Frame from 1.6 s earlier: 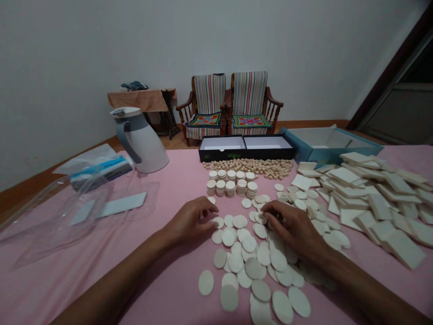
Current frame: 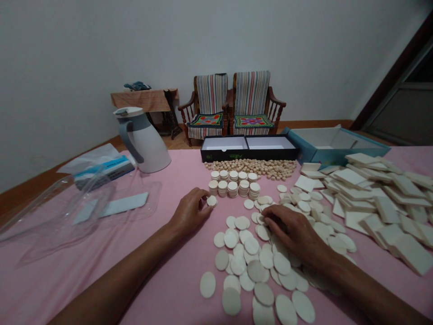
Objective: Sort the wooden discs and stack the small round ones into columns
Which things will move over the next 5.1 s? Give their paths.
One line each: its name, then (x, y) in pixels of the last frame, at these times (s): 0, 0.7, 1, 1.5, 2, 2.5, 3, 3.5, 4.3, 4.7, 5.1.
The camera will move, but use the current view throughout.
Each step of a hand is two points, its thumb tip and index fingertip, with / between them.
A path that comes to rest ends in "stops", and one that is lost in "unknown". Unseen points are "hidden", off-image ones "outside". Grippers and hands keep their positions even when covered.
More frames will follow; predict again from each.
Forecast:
small round wooden disc: (219, 239) (219, 239) (217, 238) (210, 198) (212, 200) (212, 200) hidden hidden hidden hidden hidden
small round wooden disc: (231, 222) (231, 222) (231, 222) (231, 222) (231, 222) (229, 221) (209, 198) (211, 198) (211, 198) (211, 198) hidden
small round wooden disc: (242, 223) (242, 223) (242, 223) (242, 223) (242, 223) (242, 223) (242, 223) (242, 223) (244, 223) (223, 219) (217, 210)
left hand: (211, 205)/(211, 199) (214, 250)/(225, 236) (210, 242)/(223, 235) (212, 204)/(208, 199) (225, 222)/(234, 218) (226, 225)/(231, 219) (210, 202)/(210, 197) (216, 202)/(207, 199) (240, 227)/(250, 228) (221, 227)/(225, 216) (215, 215)/(217, 208)

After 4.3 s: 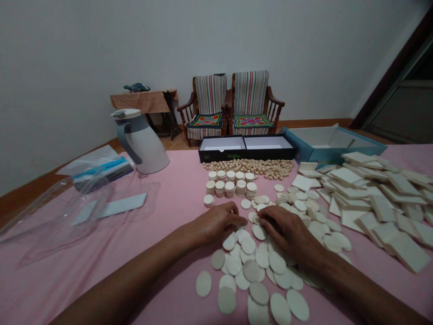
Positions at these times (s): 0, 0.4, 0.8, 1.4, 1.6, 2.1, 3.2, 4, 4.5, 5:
small round wooden disc: (240, 223) (219, 219) (213, 211) (210, 201) (208, 198) (208, 198) hidden hidden hidden hidden
small round wooden disc: hidden (240, 222) (240, 222) (240, 222) (240, 222) (232, 215) (209, 196) hidden hidden hidden
small round wooden disc: (229, 241) (229, 241) (229, 241) (229, 241) (229, 241) (229, 241) (229, 244) (207, 193) (209, 195) hidden
small round wooden disc: hidden hidden hidden hidden hidden hidden hidden (231, 242) (232, 241) (219, 207)
left hand: (236, 227)/(246, 228) (218, 227)/(221, 216) (212, 216)/(214, 208) (214, 206)/(218, 200) (231, 223)/(240, 219) (229, 220)/(236, 213) (227, 258)/(234, 243) (208, 199)/(207, 191) (229, 249)/(237, 239) (217, 215)/(216, 208)

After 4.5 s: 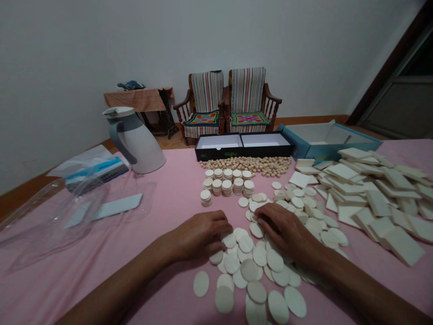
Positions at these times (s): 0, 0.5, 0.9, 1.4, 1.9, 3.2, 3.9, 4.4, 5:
small round wooden disc: (229, 240) (216, 206) (204, 191) stops
small round wooden disc: hidden hidden hidden hidden hidden (239, 212) (221, 206) stops
left hand: (227, 248)/(235, 238) (215, 214)/(213, 207) (205, 195)/(197, 194) (208, 197)/(203, 201) (251, 228)/(248, 207) (211, 224)/(214, 226) (209, 224)/(216, 221) (211, 226)/(220, 217) (214, 229)/(223, 223)
right hand: (261, 220)/(256, 221) (261, 220)/(256, 221) (261, 220)/(256, 221) (261, 220)/(256, 221) (256, 215)/(260, 197) (248, 217)/(239, 218) (232, 207)/(231, 212) (232, 209)/(229, 212) (246, 227)/(234, 220)

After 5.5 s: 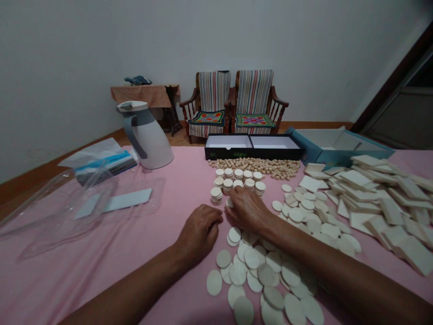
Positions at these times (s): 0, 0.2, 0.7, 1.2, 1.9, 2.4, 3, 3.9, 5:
small round wooden disc: (235, 235) (235, 235) (235, 235) (233, 234) (228, 202) (228, 201) (228, 201) hidden hidden
small round wooden disc: hidden hidden hidden hidden hidden (243, 222) (240, 216) (228, 200) hidden
small round wooden disc: hidden hidden hidden hidden (249, 238) (249, 238) (248, 238) (247, 238) (228, 199)
left hand: (215, 224)/(224, 223) (215, 224)/(225, 223) (216, 223)/(225, 223) (214, 224)/(224, 223) (217, 224)/(230, 219) (219, 225)/(233, 217) (219, 222)/(229, 219) (221, 223)/(232, 217) (220, 224)/(233, 219)
right hand: (230, 206)/(230, 200) (229, 206)/(229, 200) (232, 206)/(226, 197) (238, 236)/(234, 227) (230, 205)/(225, 197) (251, 212)/(242, 211) (241, 219)/(236, 211) (260, 245)/(242, 234) (233, 202)/(234, 201)

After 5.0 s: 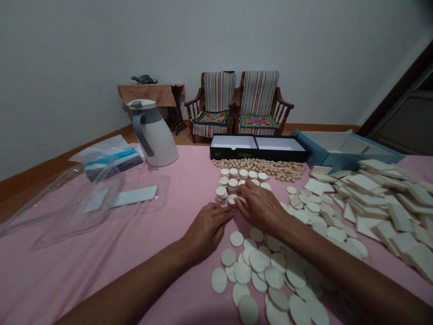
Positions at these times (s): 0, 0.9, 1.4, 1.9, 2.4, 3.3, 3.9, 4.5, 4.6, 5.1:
small round wooden disc: (237, 238) (236, 200) (234, 197) (234, 197) (234, 197) hidden hidden hidden hidden hidden
small round wooden disc: (256, 235) (256, 235) (256, 235) (256, 235) (254, 234) (237, 194) (236, 194) stops
right hand: (239, 202)/(239, 200) (240, 208)/(233, 198) (254, 209)/(245, 205) (265, 236)/(251, 233) (262, 236)/(253, 234) (249, 192)/(243, 191) (247, 200)/(243, 196) (245, 202)/(240, 197) (251, 203)/(245, 198) (271, 229)/(256, 225)

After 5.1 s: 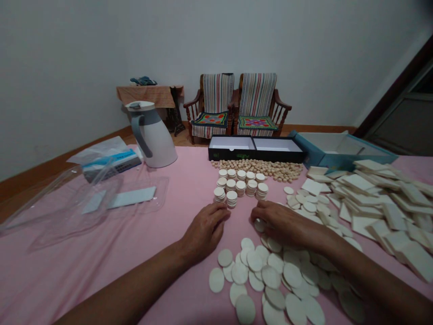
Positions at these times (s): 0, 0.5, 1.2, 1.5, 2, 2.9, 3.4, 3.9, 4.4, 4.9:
small round wooden disc: (260, 225) (246, 203) (247, 203) (248, 203) (248, 203) (245, 204) hidden hidden hidden hidden
small round wooden disc: hidden hidden hidden hidden hidden (269, 226) (244, 205) stops
right hand: (268, 229)/(254, 225) (254, 211)/(244, 202) (276, 218)/(265, 216) (289, 232)/(277, 229) (252, 208)/(245, 200) (277, 226)/(266, 224) (248, 206)/(238, 200) (249, 207)/(240, 199) (260, 245)/(241, 248) (262, 246)/(240, 250)

